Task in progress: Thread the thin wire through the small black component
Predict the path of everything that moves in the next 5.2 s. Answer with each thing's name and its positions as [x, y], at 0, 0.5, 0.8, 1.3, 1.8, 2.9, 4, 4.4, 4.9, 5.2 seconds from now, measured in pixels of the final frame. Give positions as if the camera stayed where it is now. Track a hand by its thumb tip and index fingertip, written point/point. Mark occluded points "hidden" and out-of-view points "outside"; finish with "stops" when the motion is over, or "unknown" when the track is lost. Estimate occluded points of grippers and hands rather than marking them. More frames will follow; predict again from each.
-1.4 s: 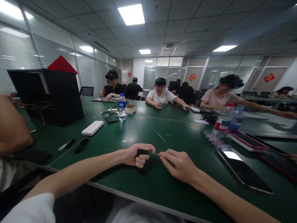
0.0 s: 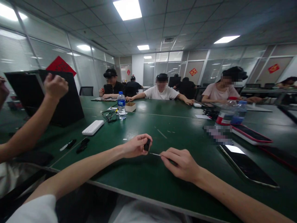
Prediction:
thin black-handled screwdriver: [162, 157] [164, 150] [164, 150] stops
left hand: [147, 140]/[150, 141] [149, 147]/[149, 140] [149, 148]/[149, 141] [150, 148]/[152, 144] [149, 146]/[152, 142] [148, 140]/[152, 144] [151, 147]/[151, 143] stops
right hand: [164, 158]/[160, 158] [166, 151]/[162, 152] [165, 151]/[162, 152] [165, 151]/[162, 152] [166, 150]/[163, 151] stops

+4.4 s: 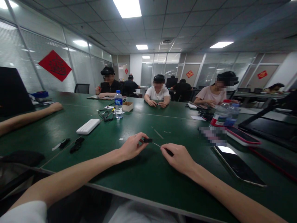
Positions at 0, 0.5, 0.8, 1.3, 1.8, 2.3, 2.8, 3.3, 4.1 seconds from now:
left hand: [148, 145]/[149, 139] [148, 147]/[149, 140] [148, 146]/[147, 140] [147, 144]/[146, 141] [147, 144]/[151, 139] [147, 144]/[151, 139] [147, 144]/[150, 140] [148, 144]/[151, 142] [148, 138]/[147, 139]

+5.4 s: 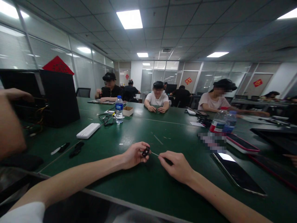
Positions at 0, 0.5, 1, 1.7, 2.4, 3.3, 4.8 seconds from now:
small black device: [146, 152] [144, 150] [144, 152] [144, 157] [143, 160] [140, 172] [141, 167]
thin black-handled screwdriver: [161, 157] [162, 155] [161, 157] [160, 160] [157, 162] [157, 171] [156, 169]
left hand: [147, 148]/[148, 146] [151, 154]/[150, 149] [151, 155]/[148, 150] [150, 159]/[146, 158] [148, 160]/[143, 159] [148, 176]/[142, 176] [149, 169]/[143, 170]
right hand: [161, 157]/[158, 159] [162, 156]/[159, 157] [161, 157]/[159, 159] [159, 160]/[157, 162] [158, 163]/[156, 165] [160, 172]/[158, 174] [157, 170]/[157, 177]

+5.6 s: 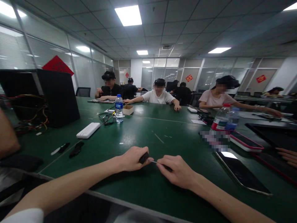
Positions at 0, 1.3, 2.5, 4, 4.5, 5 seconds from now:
left hand: [152, 160]/[147, 157] [150, 163]/[154, 158] [152, 163]/[155, 159] [151, 160]/[150, 156] [152, 162]/[147, 160] [152, 167]/[147, 164]

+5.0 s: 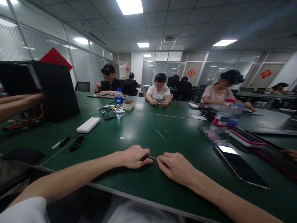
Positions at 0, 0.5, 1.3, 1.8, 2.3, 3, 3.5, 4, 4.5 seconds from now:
small black device: [145, 157] [144, 163] [147, 159] [145, 157] [144, 151] [143, 148] [143, 149] [143, 152] [142, 152]
thin black-handled screwdriver: [159, 159] [159, 163] [161, 159] [162, 156] [158, 151] [158, 148] [159, 149] [158, 153] [158, 155]
left hand: [152, 161]/[147, 159] [153, 170]/[149, 166] [154, 167]/[155, 162] [156, 168]/[150, 161] [151, 152]/[147, 154] [149, 148]/[144, 149] [148, 149]/[144, 150] [148, 153]/[144, 153] [148, 153]/[143, 153]
right hand: [158, 161]/[158, 163] [160, 165]/[161, 169] [162, 160]/[161, 163] [162, 157]/[161, 158] [162, 157]/[155, 148] [162, 153]/[156, 144] [165, 153]/[158, 147] [162, 157]/[157, 153] [161, 158]/[157, 153]

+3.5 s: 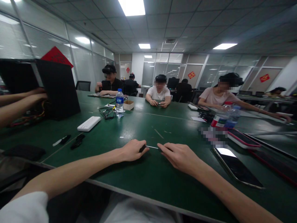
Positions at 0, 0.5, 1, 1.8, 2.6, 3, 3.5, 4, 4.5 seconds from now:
small black device: [142, 148] [142, 151] [141, 151] [143, 154] [143, 156] [142, 158] stops
thin black-handled screwdriver: [158, 148] [158, 152] [157, 154] [160, 154] [160, 157] stops
left hand: [148, 148]/[144, 149] [147, 152]/[143, 152] [147, 152]/[143, 152] [151, 159]/[145, 160] [151, 162]/[145, 161] [151, 164]/[145, 163] [152, 165]/[146, 164] [152, 165]/[145, 164] [152, 168]/[145, 167]
right hand: [164, 153]/[157, 146] [161, 156]/[156, 152] [160, 156]/[156, 152] [162, 158]/[160, 154] [162, 159]/[161, 160] [161, 160]/[159, 161] [162, 160]/[161, 161] [161, 160]/[159, 161] [161, 160]/[158, 161]

